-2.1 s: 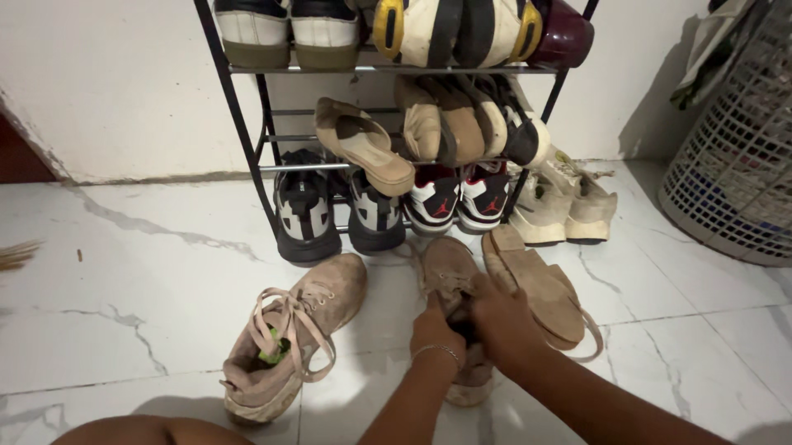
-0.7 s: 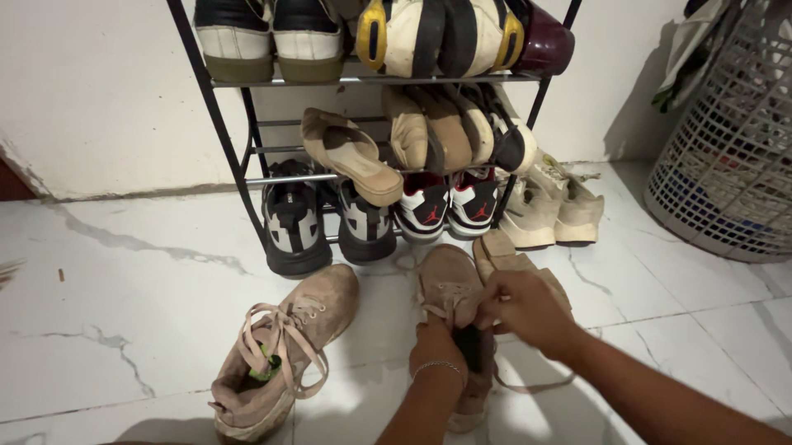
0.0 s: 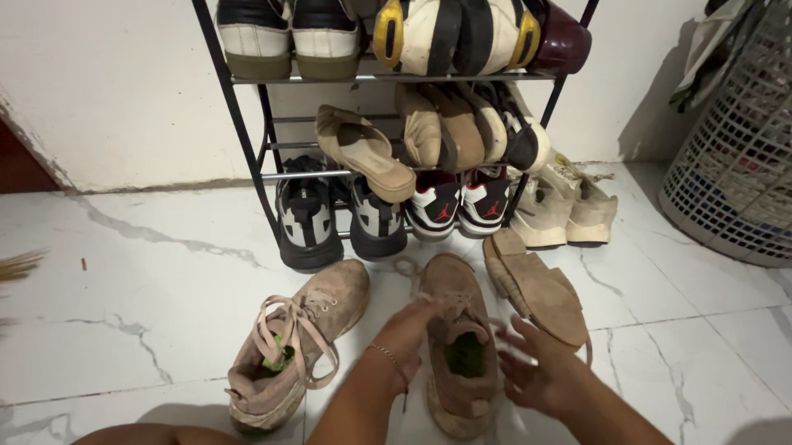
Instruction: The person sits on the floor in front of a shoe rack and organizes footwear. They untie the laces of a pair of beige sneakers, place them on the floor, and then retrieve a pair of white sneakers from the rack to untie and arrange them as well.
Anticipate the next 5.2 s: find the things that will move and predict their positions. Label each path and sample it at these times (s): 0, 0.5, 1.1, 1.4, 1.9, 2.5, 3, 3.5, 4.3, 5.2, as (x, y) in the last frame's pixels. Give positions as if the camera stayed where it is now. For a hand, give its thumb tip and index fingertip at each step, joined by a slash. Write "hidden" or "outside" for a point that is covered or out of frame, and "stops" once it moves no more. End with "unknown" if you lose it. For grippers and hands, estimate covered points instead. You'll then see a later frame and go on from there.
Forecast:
left hand: (442, 300)/(448, 306) (400, 286)/(410, 286) (456, 223)/(447, 250) (471, 227)/(481, 259) (479, 260)/(473, 265) (466, 239)/(477, 252) (461, 239)/(466, 256) (475, 243)/(481, 260) (406, 294)/(392, 314) (443, 327)/(435, 331)
right hand: (518, 323)/(502, 339) (532, 305)/(519, 301) (491, 238)/(475, 254) (477, 228)/(469, 261) (506, 213)/(498, 230) (490, 264)/(480, 262) (628, 292)/(622, 303) (496, 283)/(492, 287) (531, 332)/(519, 318) (539, 257)/(516, 260)

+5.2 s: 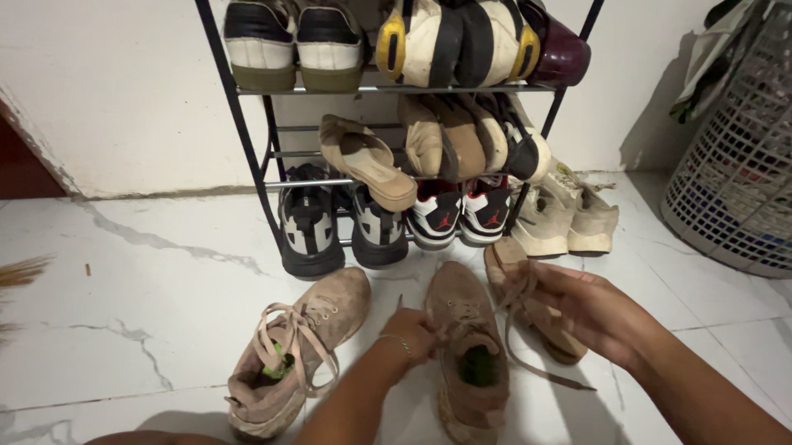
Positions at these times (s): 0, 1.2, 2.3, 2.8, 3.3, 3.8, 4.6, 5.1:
pinkish-beige lace-up sneaker: (468, 350) (488, 345) (480, 349) (480, 350) (469, 339) (464, 337) (459, 308) (459, 308)
beige low-heeled mule: (366, 162) (366, 162) (366, 162) (366, 162) (366, 162) (366, 162) (361, 151) (375, 134)
left hand: (447, 336)/(439, 341) (504, 276)/(496, 284) (481, 285)/(485, 291) (458, 268)/(457, 290) (398, 293)/(406, 322) (395, 296)/(397, 319) (407, 187)/(383, 205) (402, 196)/(386, 192)
right hand: (542, 268)/(519, 270) (502, 282)/(489, 286) (512, 267)/(519, 304) (512, 290)/(502, 294) (559, 320)/(561, 347) (548, 324)/(549, 347) (425, 155)/(449, 161) (419, 166)/(443, 185)

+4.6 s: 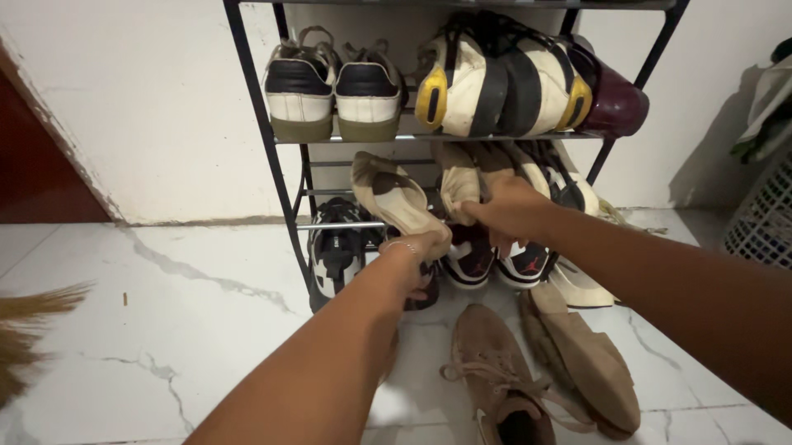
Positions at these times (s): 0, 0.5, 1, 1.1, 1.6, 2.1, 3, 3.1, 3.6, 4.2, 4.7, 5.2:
pinkish-beige lace-up sneaker: (499, 381) (499, 381) (499, 381) (499, 381) (499, 381) (499, 381) (404, 292) (404, 257) (372, 172) (383, 204) (385, 208) (390, 203)
pinkish-beige lace-up sneaker: (391, 352) (391, 352) (391, 352) (391, 352) (391, 352) (391, 352) (391, 352) (391, 352) (391, 352) (391, 352) (331, 382) (326, 383)
beige low-heeled mule: (396, 200) (415, 194) (430, 176) (433, 172) (436, 174) (433, 180) (438, 192) (438, 195) (445, 204) hidden hidden hidden
left hand: (442, 232)/(415, 247) (438, 248)/(420, 240) (459, 211)/(435, 199) (459, 212)/(438, 192) (468, 221)/(450, 200) (460, 226)/(446, 184) (459, 217)/(454, 179) (460, 214)/(456, 179) (466, 201)/(465, 182) (376, 277)/(376, 258) (327, 418)/(330, 364) outside/(334, 367)
right hand: (464, 207)/(489, 212) (457, 216)/(482, 236) (457, 212)/(476, 239) (465, 216)/(478, 238) (464, 220)/(443, 189) (480, 261)/(482, 248) (395, 361)/(407, 353) (375, 315)/(386, 306) (355, 240)/(364, 226) (377, 203)/(388, 192) (377, 212)/(387, 201) (382, 210)/(387, 196)

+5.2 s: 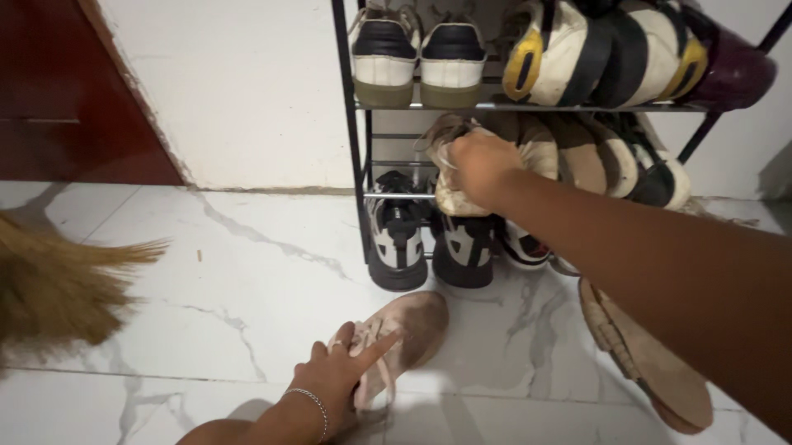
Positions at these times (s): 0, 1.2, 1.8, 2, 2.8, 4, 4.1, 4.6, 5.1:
pinkish-beige lace-up sneaker: (386, 346) (406, 157) stops
stacked pair of tan flat sandals: (645, 355) (645, 355) (645, 355) (645, 355) (645, 355) (626, 357) (624, 358) (535, 370) (551, 253)
left hand: (379, 417)/(397, 331) (424, 164)/(413, 128) (413, 188)/(407, 138) (394, 164)/(399, 127) (414, 248)/(390, 220) (484, 412)/(469, 386) (491, 406)/(469, 387) (504, 356)/(504, 382) (507, 219)/(476, 236)
right hand: (451, 180)/(457, 165) (457, 180)/(459, 163) (459, 181)/(467, 139) (461, 180)/(473, 151) (463, 254)/(475, 234) (617, 385)/(614, 393) (604, 430)/(592, 372) (532, 427)/(535, 409) (587, 301)/(543, 325)

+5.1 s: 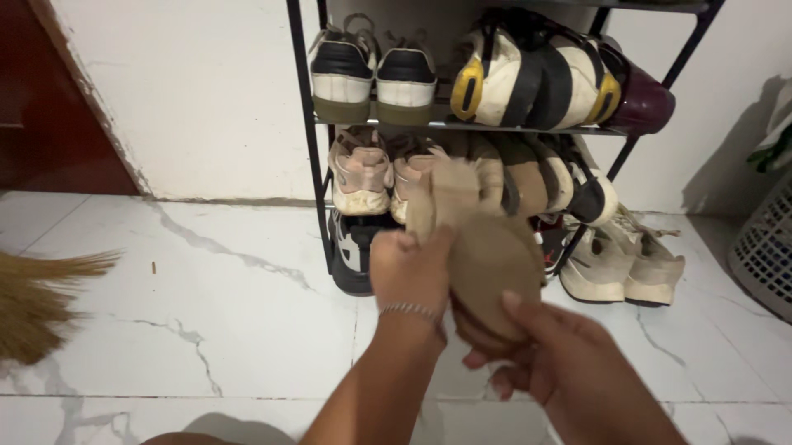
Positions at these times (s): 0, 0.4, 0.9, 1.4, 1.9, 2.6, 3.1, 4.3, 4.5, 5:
pinkish-beige lace-up sneaker: (412, 173) (419, 183) (418, 194) (415, 191) (420, 193) hidden hidden (426, 196) stops
stacked pair of tan flat sandals: (476, 253) (482, 184) (429, 149) (397, 139) (398, 144) hidden hidden (422, 151) stops
white sneaker with black stripes and yellow heel: (495, 75) (495, 75) (495, 75) (495, 75) (495, 75) (499, 69) (500, 83) (477, 376) (479, 383) (484, 398)
white sneaker with black stripes and yellow heel: (573, 78) (573, 78) (573, 78) (573, 78) (573, 78) (573, 73) (592, 91) (587, 421) (576, 413) (595, 425)
left hand: (448, 227)/(422, 243) (403, 173)/(408, 174) (430, 201)/(404, 169) (417, 214)/(399, 179) (424, 222)/(404, 177) (518, 89)/(471, 85) (506, 104)/(486, 90) outside/(476, 440) outside (473, 398)/(472, 366)
right hand: (515, 299)/(481, 323) (534, 210)/(512, 228) (459, 156)/(448, 168) (413, 134)/(414, 151) (417, 139)/(418, 150) (575, 80)/(581, 90) (608, 95)/(604, 105) outside outside (494, 398)/(483, 363)

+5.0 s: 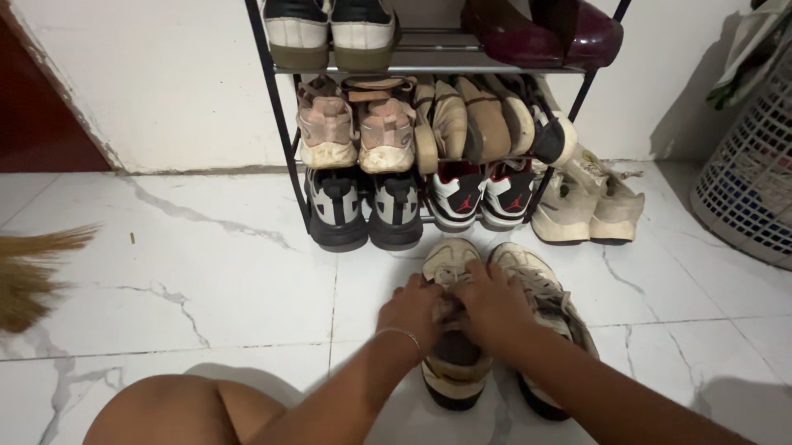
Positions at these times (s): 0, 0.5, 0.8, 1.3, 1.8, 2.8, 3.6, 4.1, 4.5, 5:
left hand: (444, 325)/(442, 298) (447, 354)/(444, 298) (461, 302)/(458, 296) (477, 314)/(469, 295) (453, 294)/(450, 286) (455, 296)/(447, 291) (453, 254)/(444, 241) (435, 250)/(383, 213) (443, 314)/(431, 284) (439, 299)/(425, 303)
right hand: (463, 323)/(453, 294) (474, 302)/(478, 305) (486, 297)/(481, 299) (496, 285)/(488, 284) (481, 318)/(474, 308) (468, 294)/(471, 286) (461, 308)/(467, 286) (465, 328)/(464, 294) (468, 313)/(469, 276) (492, 274)/(488, 275)

